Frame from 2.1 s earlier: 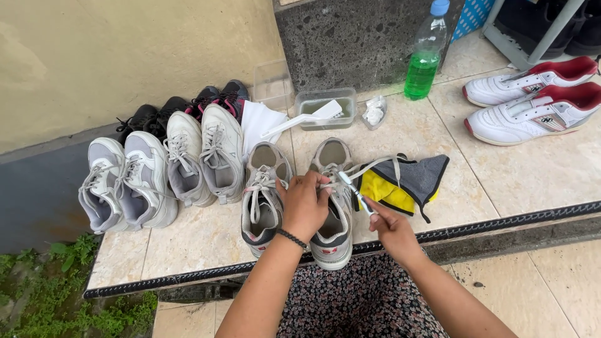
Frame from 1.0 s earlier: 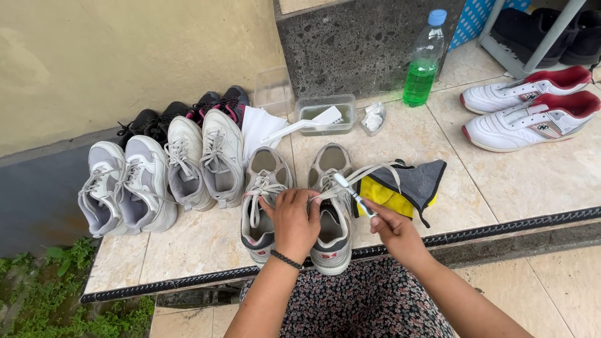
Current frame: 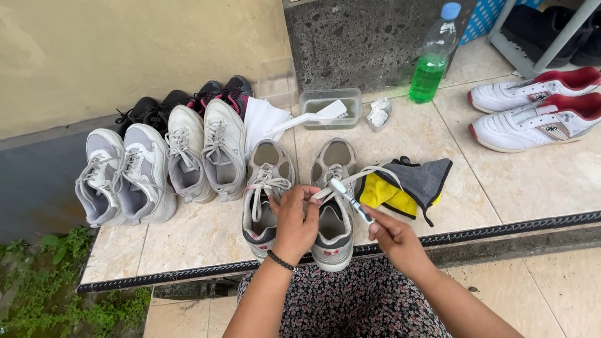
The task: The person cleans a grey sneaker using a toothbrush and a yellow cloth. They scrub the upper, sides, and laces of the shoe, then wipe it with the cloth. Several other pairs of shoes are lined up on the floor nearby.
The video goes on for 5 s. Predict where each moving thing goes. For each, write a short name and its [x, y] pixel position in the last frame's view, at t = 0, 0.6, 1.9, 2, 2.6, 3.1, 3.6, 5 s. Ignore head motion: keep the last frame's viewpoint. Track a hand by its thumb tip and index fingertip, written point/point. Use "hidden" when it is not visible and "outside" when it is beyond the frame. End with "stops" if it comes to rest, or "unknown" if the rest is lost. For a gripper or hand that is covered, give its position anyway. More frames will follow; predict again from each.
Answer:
white and blue toothbrush: [352, 201] [361, 195] [360, 196] [356, 199] [349, 204] [366, 196] [348, 207] [370, 154]
left hand: [313, 201]/[317, 195] [314, 200]/[312, 198] [310, 208]/[311, 210] [311, 208]/[310, 210] [313, 211]/[309, 213] [304, 209]/[302, 213] [305, 214]/[304, 217] [345, 177]/[346, 176]
right hand: [372, 228]/[363, 208] [379, 223]/[370, 202] [374, 224]/[368, 202] [372, 227]/[366, 204] [366, 233]/[359, 211] [378, 224]/[375, 204] [361, 236]/[359, 210] [351, 192]/[350, 168]

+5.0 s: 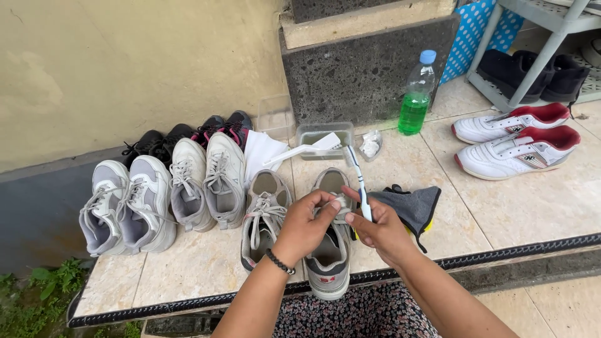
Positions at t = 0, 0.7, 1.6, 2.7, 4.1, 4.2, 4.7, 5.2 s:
white and blue toothbrush: [361, 182] [369, 131] [380, 129] [351, 213] [349, 211] [367, 191] [347, 213] [350, 207]
left hand: [338, 204]/[339, 203] [335, 191]/[345, 196] [323, 209]/[321, 204] [315, 222]/[308, 212] [317, 219]/[306, 200] [316, 220]/[305, 201] [313, 221]/[302, 204] [306, 225]/[302, 210]
right hand: [345, 218]/[343, 196] [350, 171]/[349, 160] [363, 168]/[363, 149] [371, 227]/[359, 213] [374, 218]/[359, 211] [391, 203]/[379, 196] [373, 219]/[361, 210] [374, 219]/[363, 211]

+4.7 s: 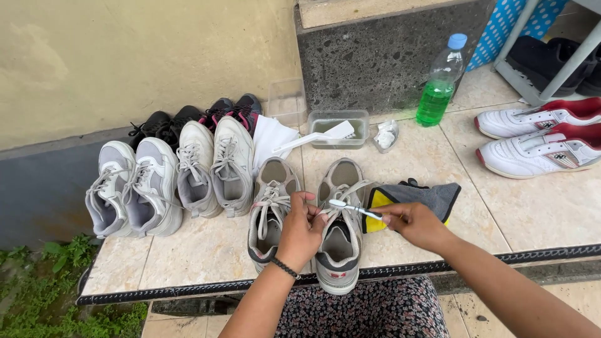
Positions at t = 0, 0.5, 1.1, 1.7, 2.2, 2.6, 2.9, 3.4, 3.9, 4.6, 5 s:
white and blue toothbrush: [359, 209] [361, 203] [382, 187] [366, 201] [366, 201] [381, 183] [366, 158] [361, 157] [353, 212] [359, 192] [367, 175]
left hand: [322, 216]/[312, 198] [316, 221]/[312, 205] [309, 232]/[314, 213] [323, 226]/[322, 225] [316, 232]/[318, 230] [325, 221]/[320, 222] [340, 205]/[339, 206] [340, 220]/[335, 214] [328, 228]/[331, 227] [326, 233]/[328, 236] [325, 236]/[325, 235]
right hand: [385, 217]/[373, 207] [387, 218]/[375, 209] [404, 203]/[396, 193] [390, 216]/[379, 209] [390, 220]/[379, 208] [373, 212]/[365, 195] [351, 186]/[340, 176] [376, 165]/[373, 166] [381, 210]/[370, 210] [382, 192]/[375, 190] [391, 180]/[384, 177]

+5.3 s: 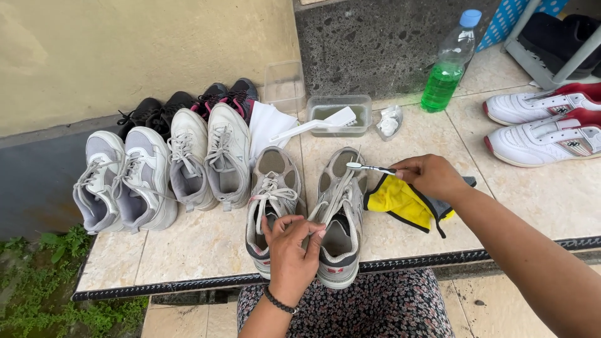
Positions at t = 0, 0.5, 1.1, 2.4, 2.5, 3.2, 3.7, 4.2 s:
white and blue toothbrush: [373, 168] [354, 202] [356, 192] [357, 191] [379, 165] [377, 179] [399, 121] [386, 183]
left hand: [324, 231]/[324, 231] [318, 234]/[323, 232] [318, 235]/[316, 230] [314, 238]/[314, 238] [314, 239]/[313, 239] [344, 221]/[342, 220] [332, 204]/[331, 212] [315, 197]/[317, 206]
right hand: [398, 174]/[392, 171] [383, 202]/[373, 198] [383, 193]/[376, 190] [384, 198]/[377, 194] [403, 173]/[399, 170] [365, 199]/[349, 189] [379, 155]/[386, 154] [414, 205]/[398, 188]

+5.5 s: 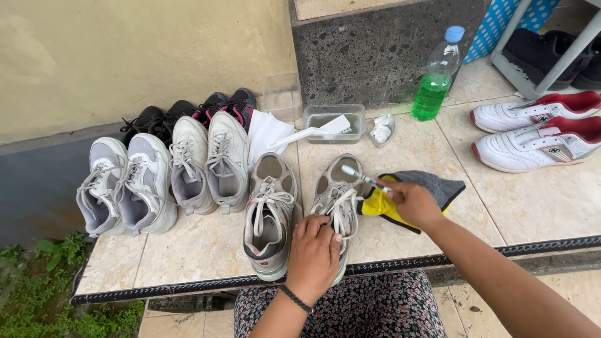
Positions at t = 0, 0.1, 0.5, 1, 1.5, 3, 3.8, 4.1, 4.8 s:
white and blue toothbrush: [367, 179] [373, 164] [365, 173] [356, 175] [357, 178] [356, 184] [341, 190] [346, 180] [352, 189]
left hand: [337, 236]/[333, 240] [336, 237]/[331, 241] [355, 248]/[330, 236] [346, 242]/[329, 228] [346, 242]/[330, 231] [346, 248]/[332, 239] stops
right hand: [391, 195]/[379, 184] [393, 182]/[381, 167] [390, 188]/[378, 175] [383, 187]/[368, 178] [382, 190]/[368, 179] [383, 194]/[371, 185] [370, 189]/[359, 182] [373, 185]/[361, 178] [378, 198]/[367, 189]

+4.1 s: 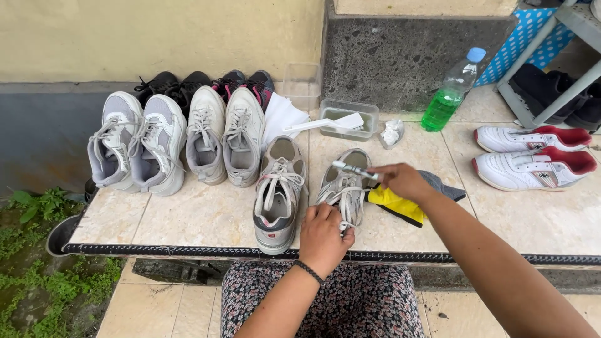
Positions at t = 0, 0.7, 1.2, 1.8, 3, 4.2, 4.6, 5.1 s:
white and blue toothbrush: [357, 171] [359, 181] [363, 178] [394, 183] [381, 191] [392, 202] [385, 188] [384, 190]
left hand: [350, 231]/[338, 224] [349, 232]/[339, 221] [349, 232]/[338, 219] [340, 199]/[329, 208] [335, 206]/[327, 189] [329, 225]/[331, 236] [326, 204]/[324, 200] [323, 179]/[322, 180]
right hand: [381, 179]/[371, 171] [383, 192]/[373, 183] [386, 191]/[377, 180] [411, 207]/[405, 190] [353, 217]/[367, 210] [366, 230]/[376, 225] [359, 215]/[368, 207] [355, 217]/[367, 208]

